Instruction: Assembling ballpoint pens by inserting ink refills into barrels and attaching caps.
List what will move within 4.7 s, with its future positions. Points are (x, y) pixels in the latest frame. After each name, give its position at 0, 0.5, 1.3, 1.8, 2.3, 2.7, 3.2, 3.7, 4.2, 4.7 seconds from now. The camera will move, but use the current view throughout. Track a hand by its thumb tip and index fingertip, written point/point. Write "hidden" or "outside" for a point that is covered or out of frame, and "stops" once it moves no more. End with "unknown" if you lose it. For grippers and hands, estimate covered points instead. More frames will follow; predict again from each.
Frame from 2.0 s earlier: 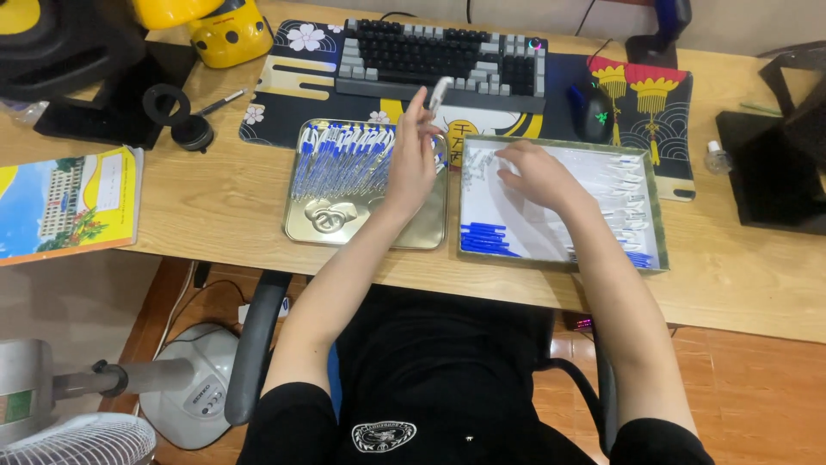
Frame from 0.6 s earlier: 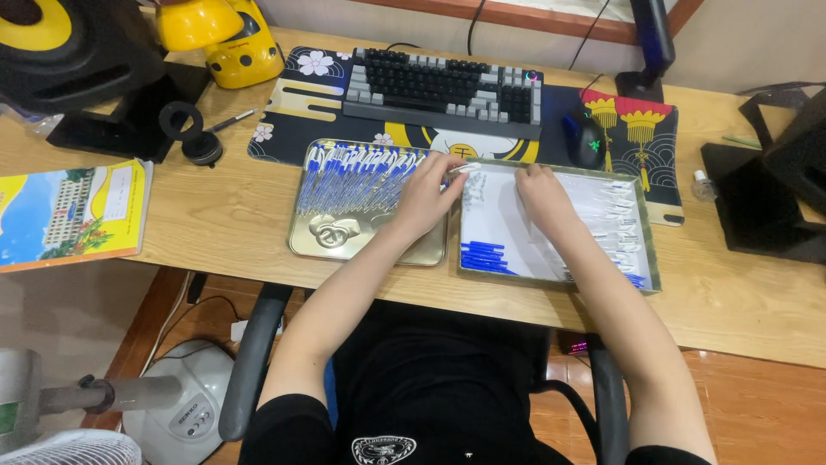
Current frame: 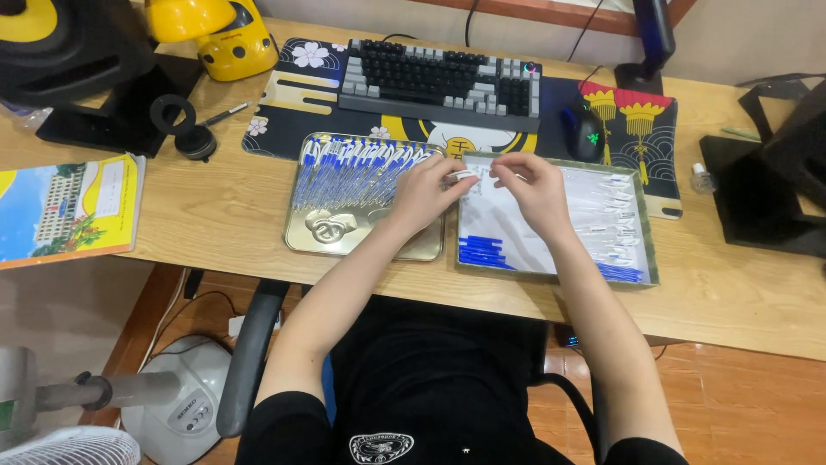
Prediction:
right hand: (495, 170)/(493, 159) (485, 176)/(481, 166) (501, 173)/(496, 165) (595, 257)/(591, 250) (601, 225)/(600, 221) (580, 219)/(576, 214) (519, 239)/(518, 236) (596, 267)/(590, 266) (602, 262)/(598, 265) (562, 188)/(550, 181)

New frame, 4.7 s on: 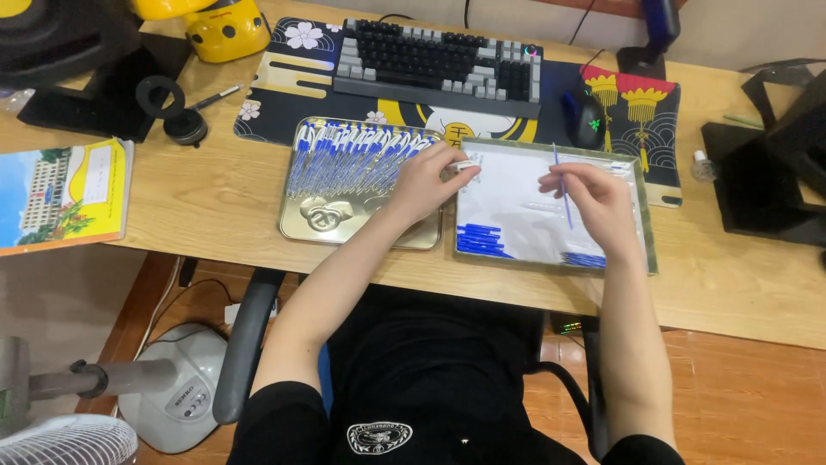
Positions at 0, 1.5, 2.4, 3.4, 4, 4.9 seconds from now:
thin blue ink refill: (563, 186) (522, 150) hidden hidden hidden hidden
blue pen plunger cap: hidden hidden (474, 219) (494, 172) (487, 181) hidden
left hand: (476, 171)/(466, 167) (475, 172)/(469, 165) (477, 173)/(468, 167) (477, 176)/(468, 165) (479, 181)/(469, 171) (470, 175)/(465, 150)
right hand: (562, 176)/(549, 169) (510, 156)/(507, 149) (488, 233)/(485, 224) (504, 173)/(496, 171) (495, 184)/(484, 179) (482, 189)/(473, 165)

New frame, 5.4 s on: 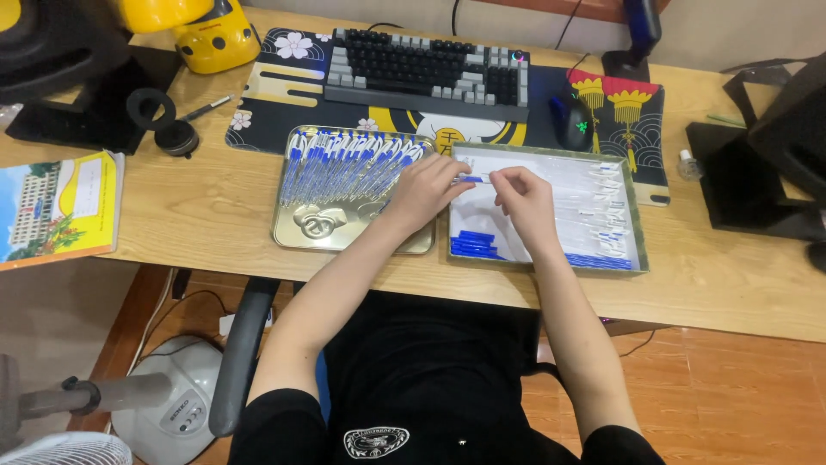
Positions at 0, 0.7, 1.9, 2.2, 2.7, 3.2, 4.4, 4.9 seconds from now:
clear pen barrel with white clip: (465, 180) (462, 162) (461, 160) (459, 166) (464, 161) (408, 199) hidden hidden
left hand: (473, 184)/(470, 170) (458, 167)/(457, 154) (456, 167)/(459, 155) (455, 168)/(459, 145) (457, 167)/(456, 163) (393, 151)/(380, 134) (447, 141)/(456, 144) (452, 151)/(446, 149)
right hand: (492, 171)/(489, 176) (504, 174)/(495, 162) (507, 181)/(494, 163) (507, 182)/(492, 167) (517, 180)/(502, 164) (534, 172)/(521, 158) (466, 191)/(456, 174) (498, 174)/(493, 174)

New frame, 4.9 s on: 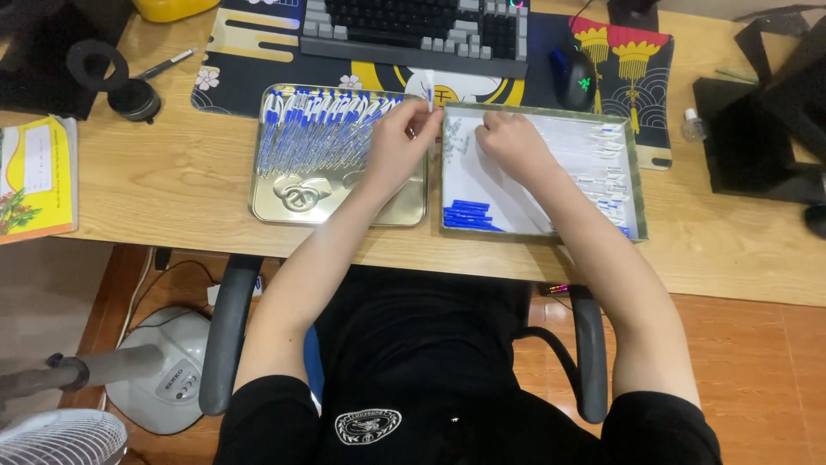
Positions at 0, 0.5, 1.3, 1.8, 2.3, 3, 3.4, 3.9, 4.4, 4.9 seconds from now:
clear pen barrel with white clip: (429, 101) (450, 129) stops
thin blue ink refill: hidden hidden hidden hidden (575, 217) (561, 118) (535, 105) (479, 118) hidden hidden
left hand: (442, 115)/(436, 113) (448, 137)/(447, 129) (450, 140)/(451, 132) (451, 139)/(453, 125) stops
right hand: (492, 139)/(486, 139) (488, 114)/(487, 106) (478, 117)/(478, 105) (571, 226)/(567, 225) (590, 224)/(591, 233) (550, 120)/(546, 108) (523, 108)/(515, 104) (479, 145)/(478, 127) (473, 203)/(464, 194) (484, 166)/(480, 153)

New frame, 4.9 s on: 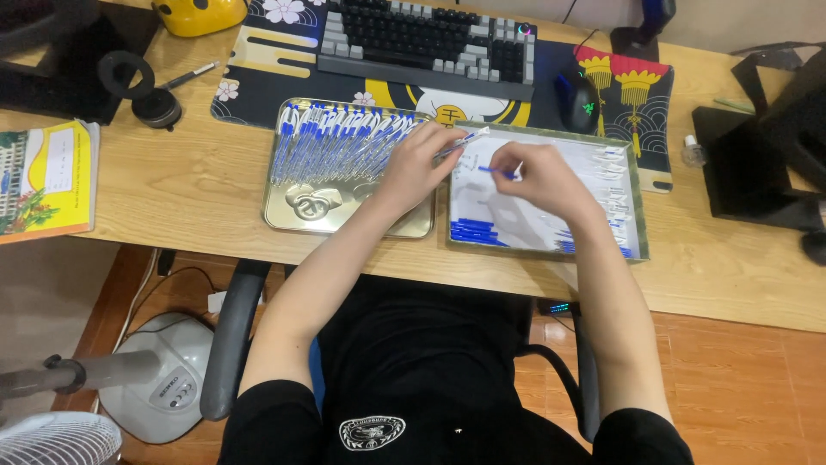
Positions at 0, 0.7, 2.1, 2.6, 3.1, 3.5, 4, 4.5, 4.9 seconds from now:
blue pen plunger cap: (496, 171) (510, 140) (512, 134) (502, 130) hidden hidden hidden hidden hidden
left hand: (460, 151)/(466, 136) (459, 151)/(468, 141) (462, 155)/(472, 146) (459, 150)/(466, 140) (465, 155)/(470, 132) (453, 144)/(460, 137) (454, 144)/(464, 112) (458, 151)/(464, 147) (456, 149)/(466, 123)
right hand: (493, 181)/(489, 168) (514, 147)/(506, 134) (495, 140)/(500, 130) (525, 144)/(517, 118) (516, 149)/(509, 119) (519, 147)/(507, 127) (506, 158)/(492, 141) (528, 152)/(512, 132) (504, 163)/(490, 145)

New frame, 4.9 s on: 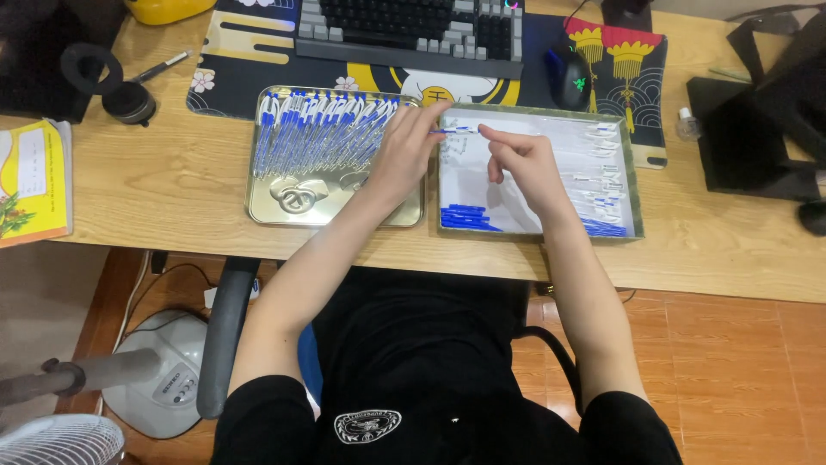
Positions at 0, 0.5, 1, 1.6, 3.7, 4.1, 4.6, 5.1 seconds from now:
clear pen barrel with white clip: (450, 130) (467, 135) (460, 125) (398, 162) stops
clear pen barrel with white clip: hidden hidden hidden hidden hidden hidden (532, 165) (495, 151)
left hand: (443, 134)/(452, 106) (454, 137)/(454, 140) (450, 130)/(455, 118) (390, 142)/(387, 125) (157, 276)/(318, 288) (223, 191)/(348, 166) (380, 208)/(418, 174) (506, 123)/(514, 136)
right hand: (493, 146)/(478, 128) (522, 129)/(505, 112) (527, 129)/(509, 112) (568, 130)/(557, 118) (527, 288)/(515, 265) (496, 245)/(482, 227) (533, 173)/(528, 166) (478, 179)/(469, 162)

